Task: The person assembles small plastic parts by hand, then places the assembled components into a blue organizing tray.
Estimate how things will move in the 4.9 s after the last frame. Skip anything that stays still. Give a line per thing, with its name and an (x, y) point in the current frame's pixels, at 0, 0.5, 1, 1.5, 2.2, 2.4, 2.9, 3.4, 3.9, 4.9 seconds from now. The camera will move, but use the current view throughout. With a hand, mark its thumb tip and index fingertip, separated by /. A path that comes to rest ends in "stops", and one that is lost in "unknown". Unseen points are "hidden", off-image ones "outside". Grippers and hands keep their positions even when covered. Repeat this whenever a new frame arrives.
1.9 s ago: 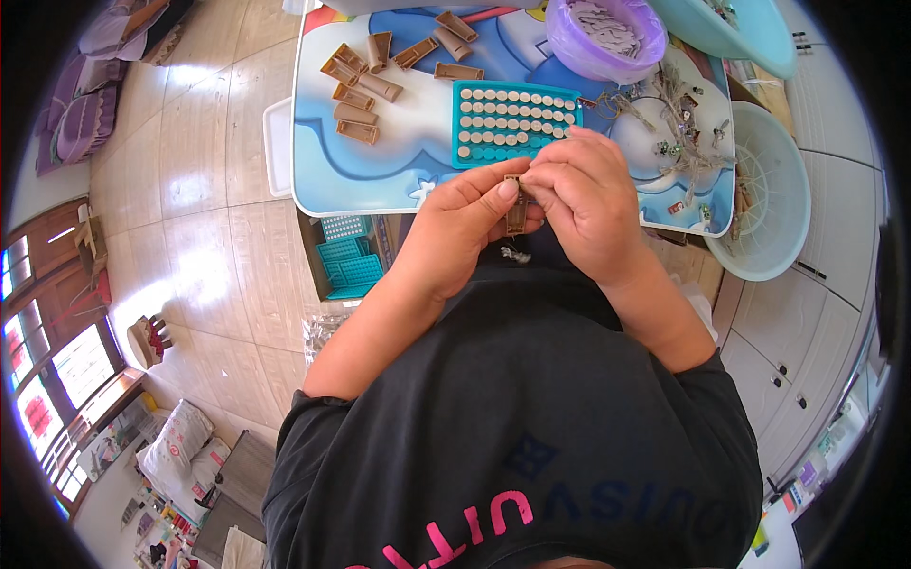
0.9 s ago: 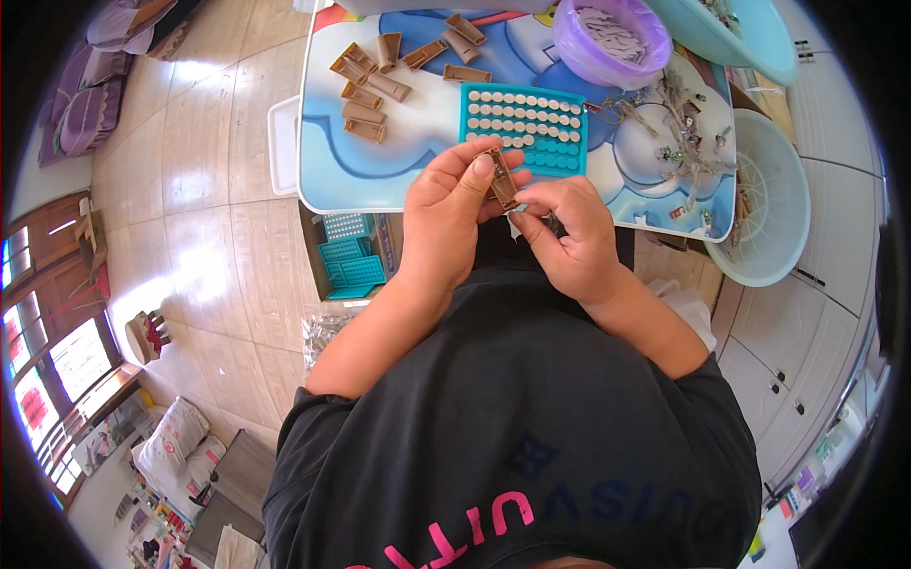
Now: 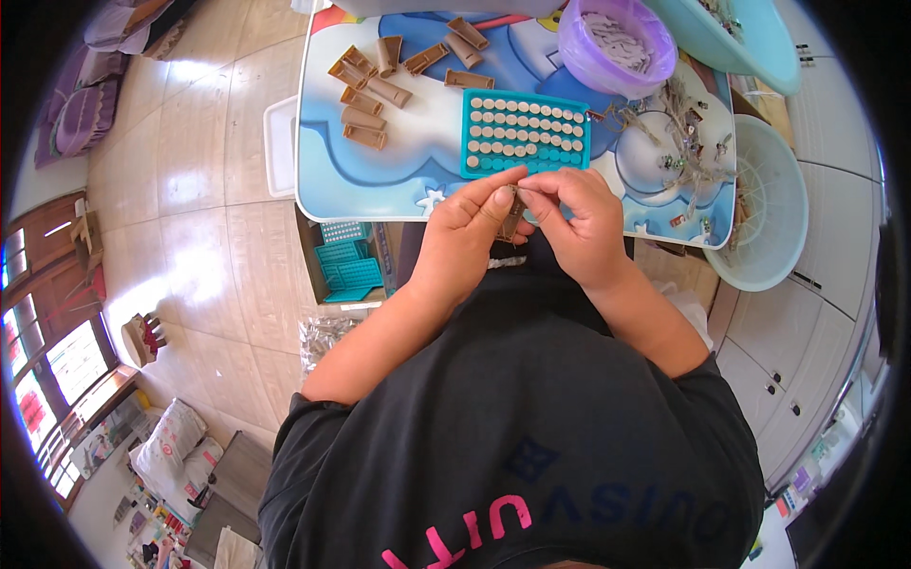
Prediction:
brown plastic shell half: (511, 215) (485, 200) (485, 199) (489, 194) (489, 194) (488, 195) (491, 197) (491, 199) (460, 201) (503, 202)
brown plastic shell half: (468, 81) (468, 81) (468, 81) (468, 81) (468, 81) (468, 81) (468, 81) (468, 81) (468, 81) (613, 187)
LED wire string with circuit board: (508, 260) (494, 248) (494, 245) (499, 241) (501, 242) (500, 243) (499, 241) (503, 239) (499, 239) (529, 241)
left hand: (503, 189)/(520, 174) (473, 175)/(493, 167) (474, 174)/(489, 170) (472, 172)/(491, 168) (474, 172)/(494, 171) (474, 172)/(492, 170) (474, 172)/(490, 169) (479, 175)/(495, 171) (449, 177)/(470, 171) (493, 179)/(509, 174)
right hand: (529, 195)/(533, 188) (541, 157)/(540, 148) (504, 191)/(510, 183) (521, 160)/(524, 152) (531, 159)/(528, 144) (531, 158)/(528, 144) (506, 185)/(514, 178) (507, 185)/(509, 175) (497, 126)/(499, 110) (623, 182)/(624, 167)

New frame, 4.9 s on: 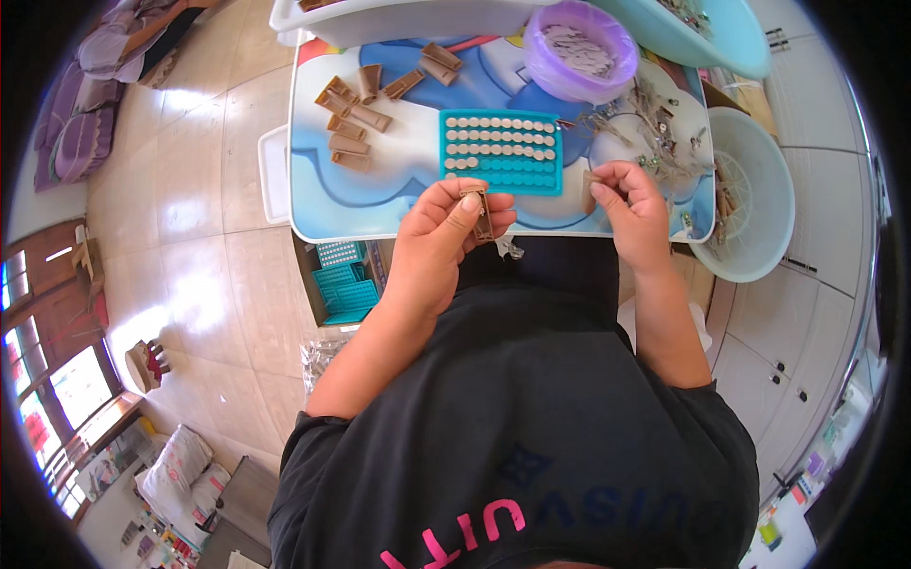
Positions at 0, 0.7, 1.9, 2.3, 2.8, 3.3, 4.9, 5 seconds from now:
brown plastic shell half: (481, 215) (500, 220) (510, 212) (547, 212) (544, 208) (522, 240) hidden hidden
brown plastic shell half: (588, 192) (604, 201) (524, 208) (547, 207) (543, 205) (522, 236) hidden hidden
LED wire string with circuit board: (508, 249) (527, 260) (516, 261) (515, 266) (513, 274) (512, 282) hidden hidden
left hand: (470, 194)/(486, 188) (491, 190)/(506, 181) (525, 222)/(502, 173) (536, 226)/(537, 209) (532, 215)/(529, 211) (515, 209)/(538, 206) unknown
right hand: (597, 186)/(598, 172) (605, 226)/(604, 175) (521, 232)/(526, 186) (567, 201)/(558, 185) (565, 195)/(557, 185) (563, 158)/(566, 145) (595, 43)/(592, 33) (596, 44)/(598, 37)

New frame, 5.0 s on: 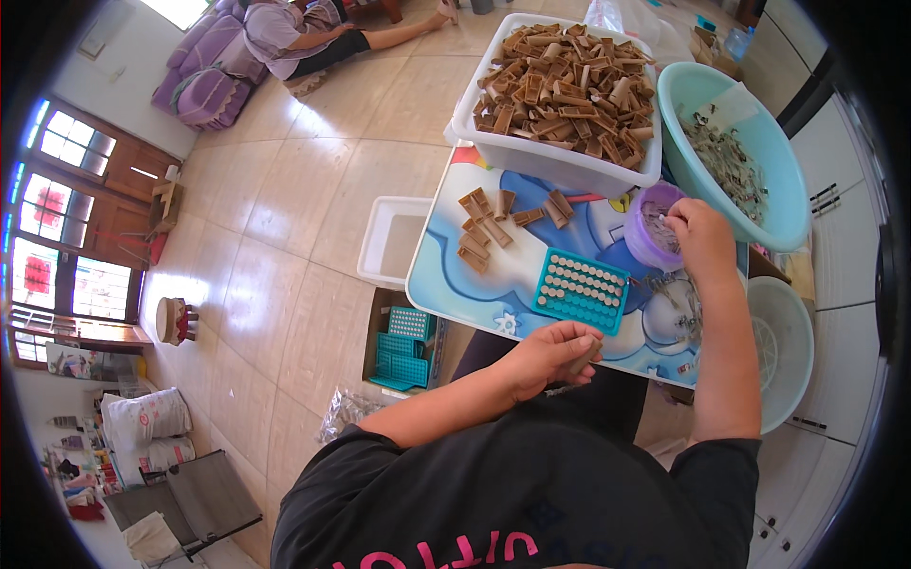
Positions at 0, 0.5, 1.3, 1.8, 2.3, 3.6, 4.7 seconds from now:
brown plastic shell half: hidden (580, 357) (577, 341) (580, 343) (578, 338) (584, 349) (766, 371)
brown plastic shell half: hidden (583, 354) (580, 340) (582, 343) (581, 338) (587, 347) (768, 371)
thin plastic pull tab: hidden (670, 260) (604, 336) (614, 338) (604, 328) (602, 337) hidden
right hand: (672, 221)/(674, 216) (679, 262)/(670, 255) (621, 314)/(620, 295) (622, 315)/(614, 315) (611, 335)/(616, 330) (605, 344)/(611, 342) (775, 383)/(767, 367)

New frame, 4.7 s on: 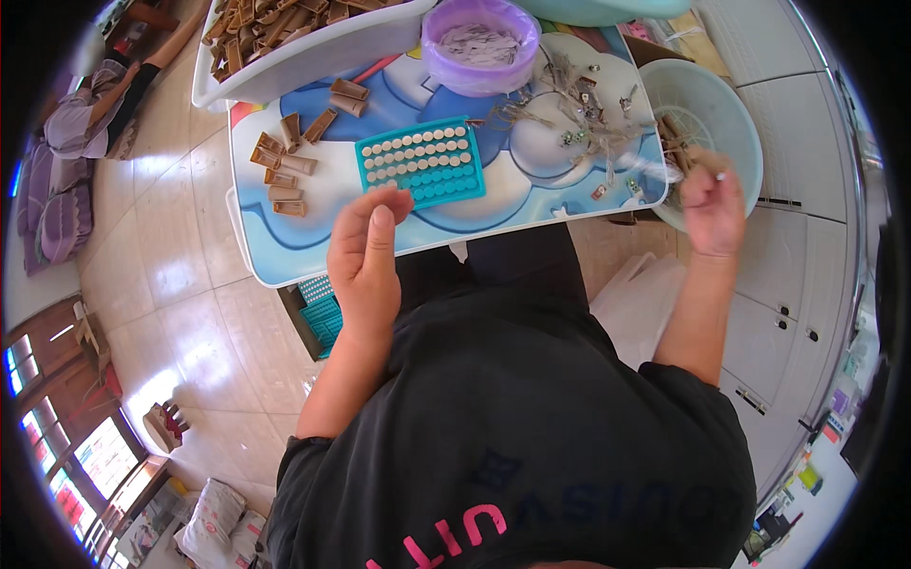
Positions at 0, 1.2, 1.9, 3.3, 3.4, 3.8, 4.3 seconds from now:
LED wire string with circuit board: hidden (565, 231) (440, 253) (446, 286) (449, 290) (446, 286) (439, 300)
left hand: (384, 211)/(395, 190) (443, 214)/(445, 189) (400, 206)/(409, 198) (425, 222)/(440, 222) (428, 222)/(443, 221) (422, 218)/(437, 218) (438, 234)/(447, 232)
right hand: (725, 173)/(706, 156) (533, 155)/(525, 158) (497, 236)/(470, 222) (463, 229)/(453, 208) (460, 228)/(448, 210) (461, 232)/(455, 217) (465, 230)/(463, 217)

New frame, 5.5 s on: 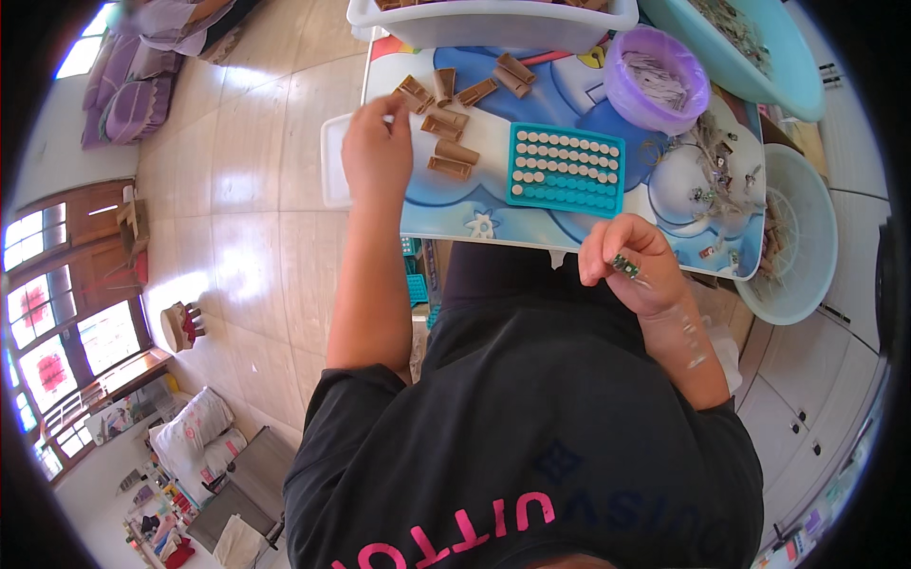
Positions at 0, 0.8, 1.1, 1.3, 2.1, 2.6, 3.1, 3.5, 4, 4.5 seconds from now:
LED wire string with circuit board: (662, 306) (633, 341) (556, 299) (561, 288) (554, 271) (572, 278) (558, 290) (544, 273) (553, 285) (552, 281)
brown plastic shell half: (414, 90) (527, 179) (577, 228) (584, 237) (571, 214) (552, 207) (554, 203) (547, 203) (567, 242) (554, 231)
left hand: (405, 109)/(403, 103) (491, 139)/(492, 126) (555, 194)/(573, 188) (559, 200)/(584, 199) (554, 198)/(557, 178) (535, 189)/(540, 170) (542, 190)/(545, 172) (533, 188)/(541, 172) (559, 218)/(568, 200) (545, 210)/(555, 202)
right hand: (623, 254)/(614, 260) (600, 252)/(597, 251) (598, 218)/(603, 212) (599, 218)/(606, 213) (545, 262)/(594, 191) (584, 249)/(585, 226) (567, 263)/(560, 233) (552, 271)/(554, 226) (579, 231)/(584, 212) (620, 184)/(624, 176)

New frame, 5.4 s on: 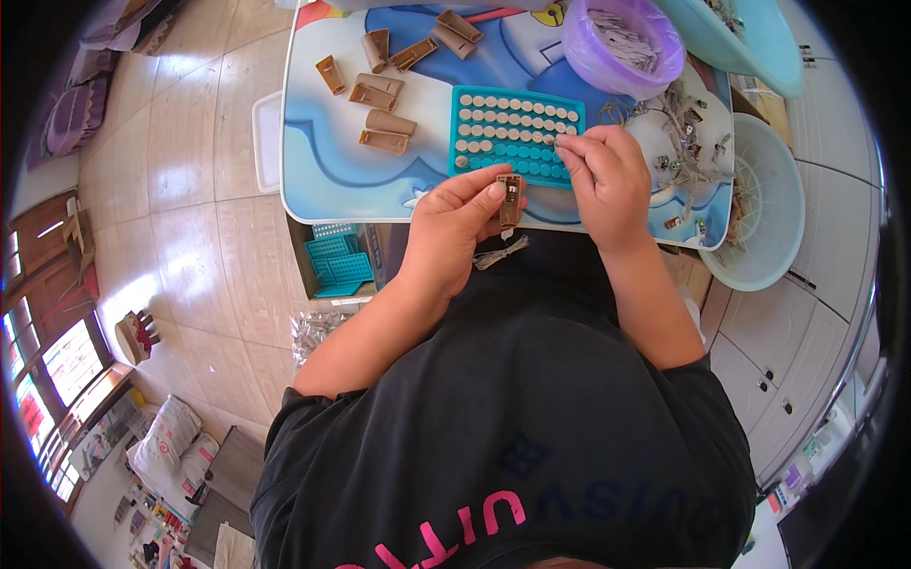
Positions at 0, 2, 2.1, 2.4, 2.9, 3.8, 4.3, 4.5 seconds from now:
LED wire string with circuit board: (500, 253) (499, 258) (499, 256) (486, 268) (493, 261) (515, 269) (506, 274) (507, 275)
brown plastic shell half: (508, 202) (500, 203) (498, 204) (478, 221) (484, 208) (516, 212) stops
brown plastic shell half: (383, 141) (383, 141) (383, 141) (383, 141) (553, 141) (600, 179) (525, 221) (525, 222)
left hand: (498, 181)/(508, 168) (494, 179)/(507, 172) (493, 180)/(507, 172) (476, 189)/(491, 188) (479, 183)/(492, 176) (515, 184)/(525, 173) (492, 169)/(530, 180) (493, 171)/(530, 181)
right hand: (563, 153)/(569, 144) (519, 188)/(517, 177) (518, 188)/(516, 175) (418, 155)/(414, 138) (584, 126)/(571, 108) (588, 197)/(618, 154) (530, 249)/(542, 181) (531, 247)/(539, 181)

